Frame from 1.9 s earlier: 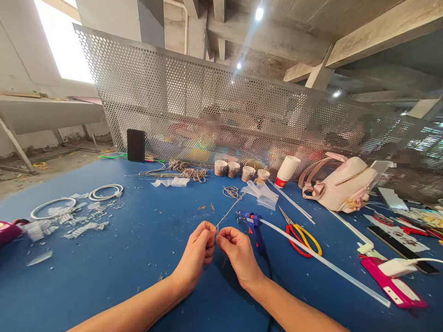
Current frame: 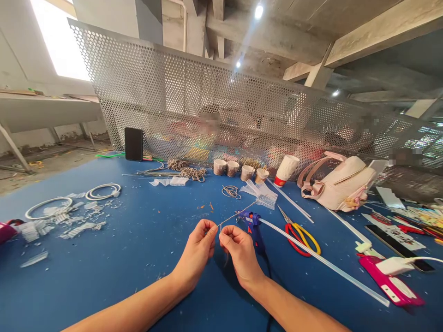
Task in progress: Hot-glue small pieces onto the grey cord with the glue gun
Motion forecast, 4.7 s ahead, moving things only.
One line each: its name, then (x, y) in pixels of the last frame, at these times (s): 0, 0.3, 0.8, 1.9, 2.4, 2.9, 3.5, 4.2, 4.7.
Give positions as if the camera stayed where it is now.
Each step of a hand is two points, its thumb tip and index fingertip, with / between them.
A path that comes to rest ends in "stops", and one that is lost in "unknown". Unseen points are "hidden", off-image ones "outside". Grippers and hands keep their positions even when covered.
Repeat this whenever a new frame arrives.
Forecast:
thin wire wrapped in grey cord: (219, 226) (219, 227) (220, 223) (199, 227) (176, 220) (190, 222) (198, 221) (212, 219) (207, 236)
left hand: (219, 223)/(215, 234) (220, 224)/(216, 233) (221, 221)/(217, 231) (187, 235)/(190, 223) (160, 238)/(161, 228) (198, 231)/(195, 232) (207, 227)/(200, 231) (213, 226)/(208, 229) (206, 240)/(201, 246)
right hand: (220, 234)/(221, 240) (218, 234)/(218, 240) (216, 230)/(218, 239) (215, 230)/(208, 234) (192, 233)/(192, 232) (192, 232)/(200, 226) (215, 217)/(217, 218) (222, 217)/(218, 213) (220, 219)/(217, 218)

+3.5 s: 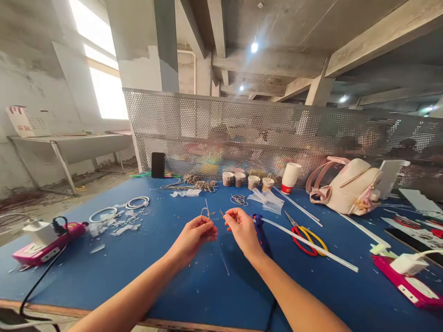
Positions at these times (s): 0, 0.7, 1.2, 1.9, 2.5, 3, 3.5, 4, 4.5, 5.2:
thin wire wrapped in grey cord: (209, 218) (220, 216) (217, 230) (208, 218) (210, 219) (210, 218) (205, 211) (217, 216) (249, 212) (244, 213)
blue hot glue gun: (257, 220) (257, 220) (257, 220) (257, 220) (257, 220) (257, 220) (257, 220) (258, 222) (286, 215) (278, 213)
left hand: (216, 222)/(211, 226) (220, 221)/(217, 224) (216, 232)/(213, 238) (209, 220)/(207, 222) (211, 220)/(207, 224) (210, 216)/(208, 222) (207, 212)/(204, 216) (219, 218)/(214, 220) (251, 213)/(246, 214) (244, 213)/(241, 216)
right hand: (223, 215)/(225, 216) (228, 214)/(225, 212) (227, 217)/(225, 216) (224, 223)/(220, 226) (227, 218)/(223, 223) (228, 218)/(224, 222) (230, 224)/(223, 216) (257, 230)/(258, 229) (279, 225)/(274, 222) (267, 215)/(265, 220)

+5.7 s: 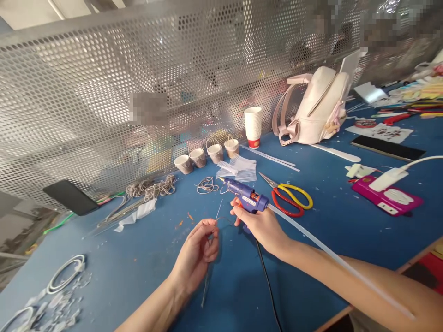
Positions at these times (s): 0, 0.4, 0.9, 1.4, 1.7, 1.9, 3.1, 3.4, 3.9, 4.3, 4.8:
thin wire wrapped in grey cord: (215, 221) (204, 214) (204, 214) (204, 213) (204, 213) (203, 213) (207, 221) (199, 221) stops
blue hot glue gun: (249, 197) (247, 214) (240, 221) (238, 222) (239, 221) (241, 219) (245, 199) (244, 217) (241, 225) stops
left hand: (216, 226)/(214, 225) (204, 216)/(203, 219) (205, 215)/(203, 222) (206, 215)/(204, 224) (205, 214)/(202, 225) (205, 214)/(201, 224) (210, 218)/(207, 220) (199, 215)/(199, 220) (198, 217)/(197, 225) stops
right hand: (233, 205)/(233, 204) (238, 222)/(241, 227) (232, 228)/(237, 235) (232, 228)/(239, 236) (232, 227)/(237, 234) (234, 224)/(236, 231) (231, 211)/(233, 213) (233, 225)/(236, 232) (230, 236)/(234, 242) (230, 236)/(234, 239) (229, 234)/(233, 238)

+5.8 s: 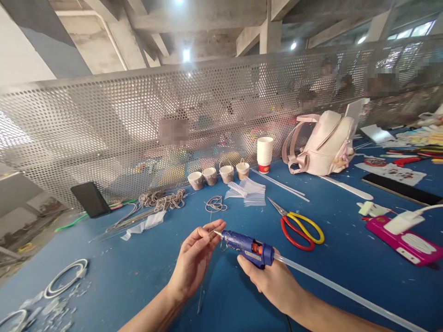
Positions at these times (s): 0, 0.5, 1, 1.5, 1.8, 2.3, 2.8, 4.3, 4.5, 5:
thin wire wrapped in grey cord: (209, 235) (209, 235) (210, 234) (210, 234) (209, 236) (209, 236) (205, 231) (196, 277) (198, 274) (198, 278)
blue hot glue gun: (250, 247) (249, 246) (250, 249) (249, 248) (252, 243) (252, 243) (259, 226) (248, 234) stops
left hand: (211, 234)/(208, 241) (210, 234)/(208, 241) (211, 233)/(208, 241) (211, 234)/(209, 243) (210, 234)/(208, 243) (209, 233)/(208, 242) (204, 228)/(203, 238) (198, 276)/(196, 286) (200, 272)/(196, 283) (201, 280)/(204, 292)
right hand: (240, 253)/(243, 259) (239, 255)/(243, 264) (238, 259)/(244, 255) (238, 256)/(243, 261) (240, 252)/(244, 263) (240, 251)/(247, 266) (248, 233)/(250, 245) (221, 277)/(222, 280) (224, 281)/(223, 290) (224, 295)/(219, 306)

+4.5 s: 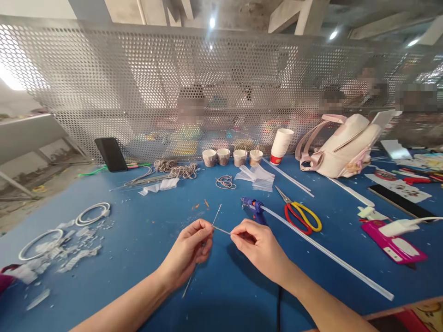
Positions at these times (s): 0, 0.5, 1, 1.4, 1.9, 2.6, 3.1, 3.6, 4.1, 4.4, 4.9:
thin wire wrapped in grey cord: (212, 227) (214, 229) (215, 232) (216, 237) (217, 234) (220, 237) stops
left hand: (214, 226)/(209, 234) (217, 230)/(218, 240) (217, 235)/(215, 245) (218, 236)/(205, 246) (215, 235)/(222, 242) (219, 240)/(216, 249) (218, 239)/(221, 239) (221, 236)/(223, 249) (221, 237)/(214, 247) (223, 240)/(212, 248) (222, 237)/(222, 242)
right hand: (234, 236)/(232, 243) (236, 244)/(231, 250) (236, 247)/(231, 253) (235, 248)/(230, 253) (238, 244)/(234, 249) (239, 245)/(235, 250) (238, 244)/(234, 250) (239, 243)/(233, 247) (238, 242)/(233, 247) (238, 241)/(233, 248) (239, 236)/(235, 241)

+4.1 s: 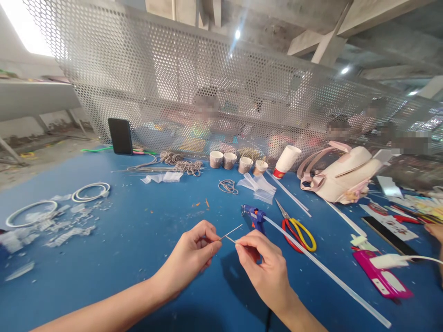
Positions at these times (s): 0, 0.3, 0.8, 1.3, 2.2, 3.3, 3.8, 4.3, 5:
thin wire wrapped in grey cord: (224, 237) (223, 238) (224, 236) (218, 230) (203, 233) (209, 229) stops
blue hot glue gun: (256, 216) (256, 216) (256, 216) (256, 216) (256, 216) (253, 241) (251, 243) stops
left hand: (225, 239)/(216, 247) (226, 242)/(213, 248) (225, 238)/(224, 244) (227, 240)/(219, 241) (223, 231)/(218, 236) (225, 231)/(216, 240) stops
right hand: (241, 246)/(235, 250) (241, 245)/(235, 251) (242, 241)/(237, 245) (236, 240)/(234, 248) (265, 240)/(265, 246) (245, 248)/(244, 246) (242, 250)/(242, 255) (243, 249)/(244, 255) (242, 249)/(246, 259)

